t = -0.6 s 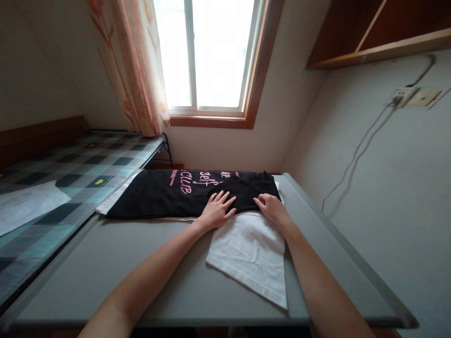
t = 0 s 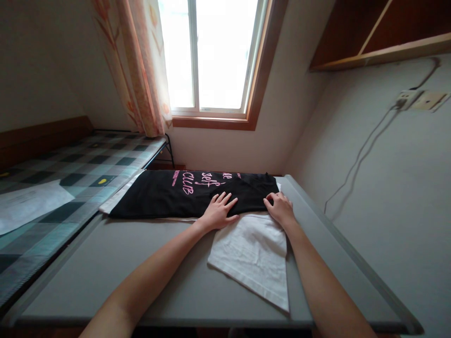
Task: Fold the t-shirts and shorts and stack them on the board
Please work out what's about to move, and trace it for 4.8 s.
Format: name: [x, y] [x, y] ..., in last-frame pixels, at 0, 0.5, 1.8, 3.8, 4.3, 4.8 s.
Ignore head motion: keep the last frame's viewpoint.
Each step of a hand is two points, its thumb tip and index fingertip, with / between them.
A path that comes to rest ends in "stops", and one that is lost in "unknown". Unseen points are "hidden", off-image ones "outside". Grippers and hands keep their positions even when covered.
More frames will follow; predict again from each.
black t-shirt with pink lettering: [199, 194] [201, 193] [206, 198] [205, 206] [209, 188] [208, 188]
left hand: [239, 217]/[238, 199] [201, 191]/[200, 183] [143, 205]/[132, 197] [103, 213]/[105, 211] unknown
right hand: [265, 199]/[267, 201] [279, 194]/[280, 197] [281, 213]/[287, 209] [301, 224]/[293, 217] [285, 183]/[284, 182] [279, 188]/[281, 184]

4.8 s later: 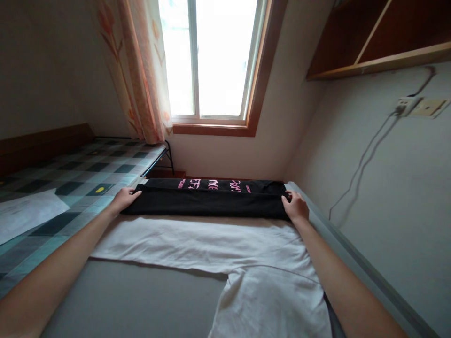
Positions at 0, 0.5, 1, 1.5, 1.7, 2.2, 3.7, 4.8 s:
left hand: [142, 191]/[138, 194] [138, 195]/[136, 195] [137, 196]/[136, 195] [134, 197]/[131, 197] [131, 196]/[129, 196] [131, 197]/[131, 194] [177, 217]/[181, 206] [173, 206]/[177, 202]
right hand: [284, 196]/[285, 192] [282, 200]/[283, 194] [281, 199]/[280, 197] [280, 200]/[280, 197] [281, 199]/[281, 198] [281, 198]/[282, 197] [282, 198]/[284, 196] [278, 198]/[274, 195]

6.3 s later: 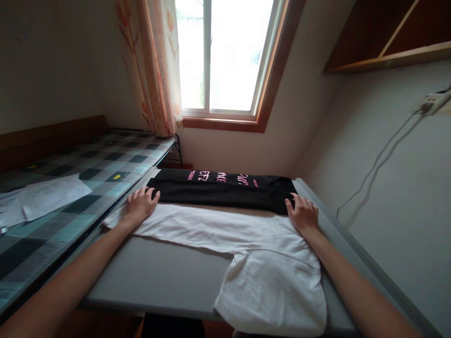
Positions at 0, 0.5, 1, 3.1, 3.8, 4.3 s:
black t-shirt with pink lettering: [221, 190] [221, 190] [221, 190] [221, 191] [217, 202] [217, 202]
white t-shirt: [241, 236] [241, 236] [240, 235] [240, 242] [231, 269] [228, 271]
left hand: [158, 194]/[154, 191] [158, 201]/[139, 199] [160, 201]/[137, 199] [165, 203]/[156, 184] [132, 229]/[130, 204] [148, 203]/[156, 197]
right hand: [287, 200]/[292, 195] [296, 215]/[304, 206] [298, 216]/[299, 214] [298, 220]/[299, 219] [312, 242]/[312, 244] [294, 219]/[289, 213]

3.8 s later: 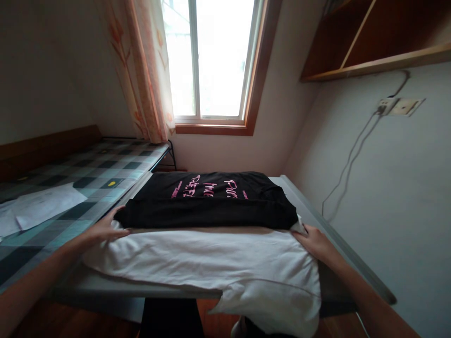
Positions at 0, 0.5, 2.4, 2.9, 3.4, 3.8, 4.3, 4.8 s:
left hand: [128, 229]/[126, 207] [143, 204]/[150, 199] unknown
right hand: [293, 231]/[294, 233] [275, 211]/[272, 206] [277, 199]/[277, 204] [273, 199]/[274, 205] [274, 200]/[277, 205] [273, 201]/[276, 206] [276, 198]/[279, 202] [274, 202]/[276, 204]

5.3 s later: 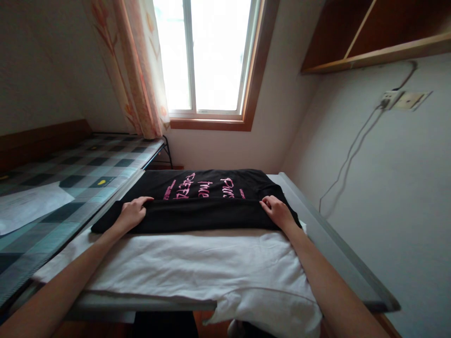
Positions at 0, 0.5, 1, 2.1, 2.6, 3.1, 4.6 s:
left hand: [145, 207]/[155, 200] [140, 202]/[141, 200] [145, 207]/[150, 204] [141, 205]/[138, 198] stops
right hand: [262, 202]/[262, 205] [265, 201]/[265, 205] [251, 207]/[249, 200] [278, 190]/[274, 190] [279, 190]/[272, 192] stops

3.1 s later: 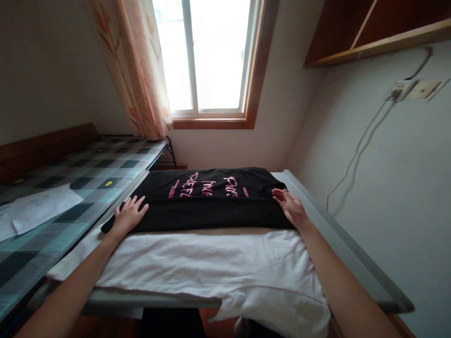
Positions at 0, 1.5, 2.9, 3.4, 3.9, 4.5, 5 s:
right hand: [283, 188]/[276, 191] [282, 188]/[276, 192] [281, 188]/[275, 192] [277, 190]/[274, 192] [276, 191]/[274, 193] [274, 193]/[272, 193] [258, 177]/[255, 177]

